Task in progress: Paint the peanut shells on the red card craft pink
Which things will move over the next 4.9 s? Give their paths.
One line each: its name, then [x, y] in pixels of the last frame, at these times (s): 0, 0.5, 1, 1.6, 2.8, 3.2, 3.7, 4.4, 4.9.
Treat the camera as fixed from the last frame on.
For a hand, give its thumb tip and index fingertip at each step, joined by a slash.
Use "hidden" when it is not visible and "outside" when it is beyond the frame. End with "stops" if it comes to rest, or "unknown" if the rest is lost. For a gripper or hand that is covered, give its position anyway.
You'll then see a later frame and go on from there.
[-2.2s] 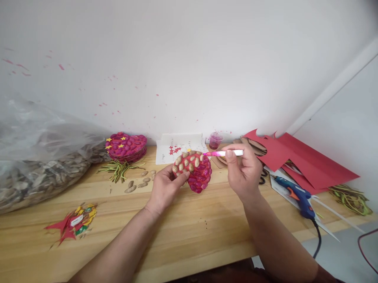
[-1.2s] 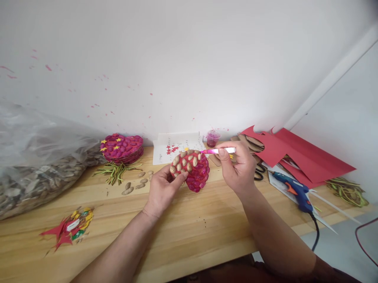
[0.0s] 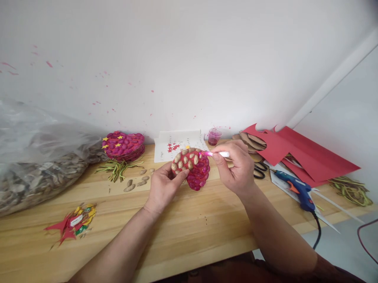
white paintbrush with pink tip: [215, 154] [213, 156] [214, 156] [214, 155] [218, 149] [219, 150] [221, 148] [217, 152] [216, 155]
right hand: [216, 154]/[213, 155] [214, 156]/[210, 158] [214, 156]/[210, 157] [214, 155]/[211, 156] [222, 148]/[218, 150] [224, 147]/[220, 147] [227, 145]/[222, 146] [221, 150]/[217, 152] [219, 153]/[214, 154]

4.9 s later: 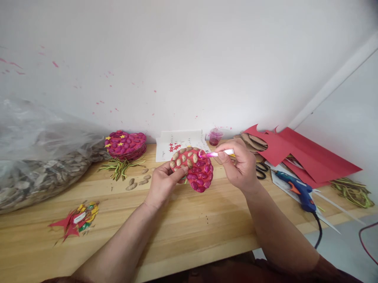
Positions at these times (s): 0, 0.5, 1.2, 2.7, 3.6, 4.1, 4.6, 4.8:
white paintbrush with pink tip: [217, 154] [217, 154] [217, 153] [225, 147] [227, 146] stops
right hand: [220, 153]/[216, 154] [220, 152]/[216, 154] [219, 152]/[216, 154] [230, 146]/[226, 147] [233, 144]/[228, 145] [235, 144]/[229, 145] stops

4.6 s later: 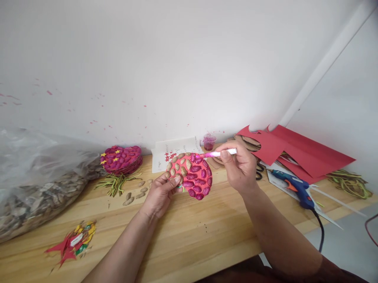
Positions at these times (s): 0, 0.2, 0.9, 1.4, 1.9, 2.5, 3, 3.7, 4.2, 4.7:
white paintbrush with pink tip: [218, 153] [217, 154] [218, 155] [217, 156] [216, 156] [216, 156] [217, 155] [218, 153] [211, 157] [213, 156]

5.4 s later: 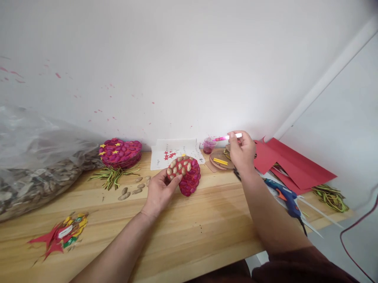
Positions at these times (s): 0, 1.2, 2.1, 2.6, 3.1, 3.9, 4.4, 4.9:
white paintbrush with pink tip: [228, 137] [217, 138] [217, 159] [215, 160] [217, 159] [220, 158] [223, 157] [220, 159]
left hand: [184, 175]/[180, 175] [184, 174]/[179, 176] [187, 179]/[183, 181] [186, 179]/[182, 185] [185, 179]/[182, 184] [185, 178]/[183, 180] [185, 176]/[182, 176] [186, 176]/[181, 176]
right hand: [230, 134]/[227, 137] [216, 135]/[217, 139] [220, 158]/[216, 158] [217, 159]/[214, 158] [220, 159]/[217, 158] [224, 158]/[221, 158] stops

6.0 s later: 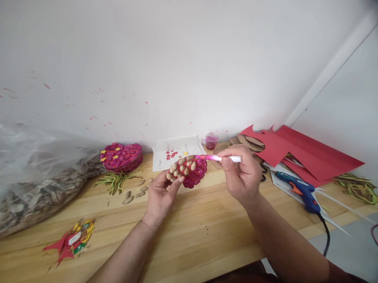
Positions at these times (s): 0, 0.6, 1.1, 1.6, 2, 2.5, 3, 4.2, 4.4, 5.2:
red card craft with peanut shells: [189, 170] [189, 170] [189, 169] [189, 170] [189, 170] [190, 170] [192, 173] stops

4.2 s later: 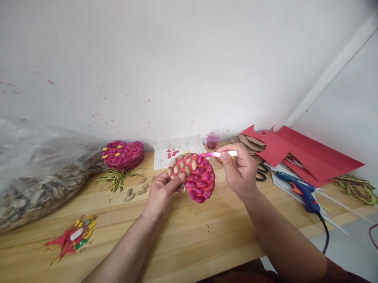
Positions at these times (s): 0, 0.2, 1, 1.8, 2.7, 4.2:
red card craft with peanut shells: [194, 175] [194, 175] [194, 174] [194, 174] [193, 174] [187, 180]
white paintbrush with pink tip: [219, 154] [217, 153] [218, 154] [217, 156] [217, 155] [203, 166]
right hand: [222, 154]/[219, 153] [222, 153]/[219, 153] [223, 153]/[219, 152] [221, 155]/[216, 155] [222, 154]/[218, 155] [201, 167]/[199, 169]

